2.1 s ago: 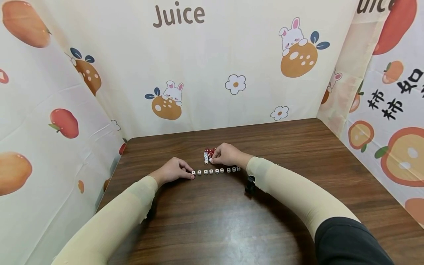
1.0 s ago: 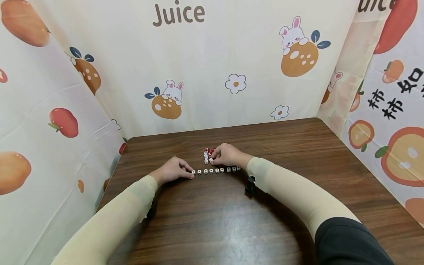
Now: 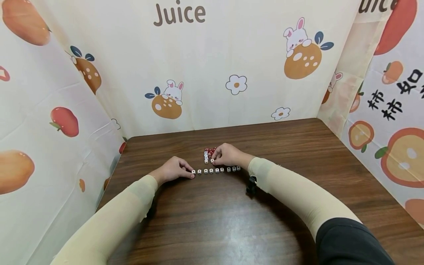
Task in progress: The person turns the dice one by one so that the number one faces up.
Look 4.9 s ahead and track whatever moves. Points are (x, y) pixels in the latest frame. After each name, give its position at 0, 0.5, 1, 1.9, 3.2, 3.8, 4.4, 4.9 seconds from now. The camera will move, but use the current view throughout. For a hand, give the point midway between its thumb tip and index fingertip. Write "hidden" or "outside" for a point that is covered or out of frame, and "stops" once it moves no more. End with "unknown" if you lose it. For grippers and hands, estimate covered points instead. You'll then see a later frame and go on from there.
small white die: (213, 160) (206, 159) (200, 163) stops
right hand: (214, 164) (206, 163) (200, 167) (199, 168) (208, 161) stops

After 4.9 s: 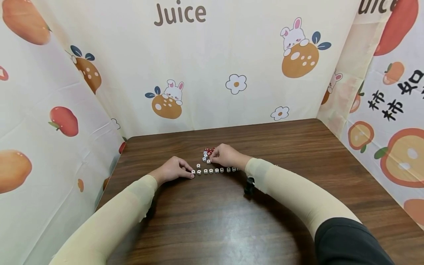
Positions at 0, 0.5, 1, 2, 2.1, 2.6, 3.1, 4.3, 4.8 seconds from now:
right hand: (210, 162) (209, 165) (206, 166) (205, 167) (206, 165) (215, 152) (214, 155) (209, 161) (209, 160)

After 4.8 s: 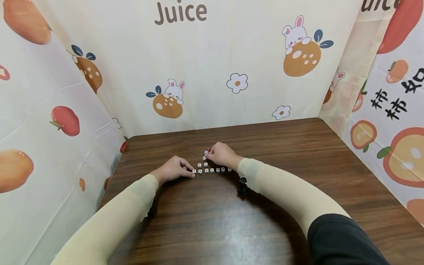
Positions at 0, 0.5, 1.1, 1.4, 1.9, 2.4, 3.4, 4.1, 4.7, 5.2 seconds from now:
small white die: (204, 158) (205, 159) (205, 159) (206, 159) (207, 159) (214, 155) (212, 162) stops

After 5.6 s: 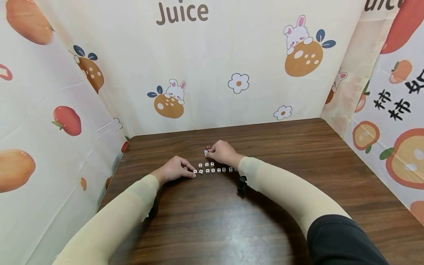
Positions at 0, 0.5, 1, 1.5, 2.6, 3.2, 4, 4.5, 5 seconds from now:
small white die: (207, 155) (207, 156) (207, 156) (209, 157) (210, 157) (209, 157) (218, 158) (217, 162) (218, 163)
right hand: (209, 159) (208, 158) (207, 156) (211, 159) (210, 160) (210, 160) (218, 162) (218, 166) (219, 167)

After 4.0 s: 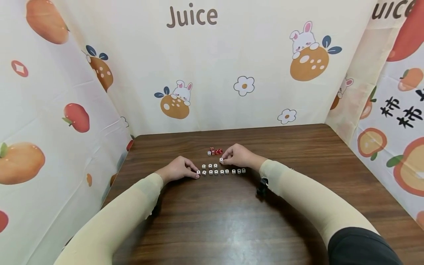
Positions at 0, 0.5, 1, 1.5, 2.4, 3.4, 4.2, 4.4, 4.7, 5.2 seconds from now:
right hand: (222, 163) (222, 167) (222, 168) (223, 168) (215, 158) (221, 149) (223, 154) stops

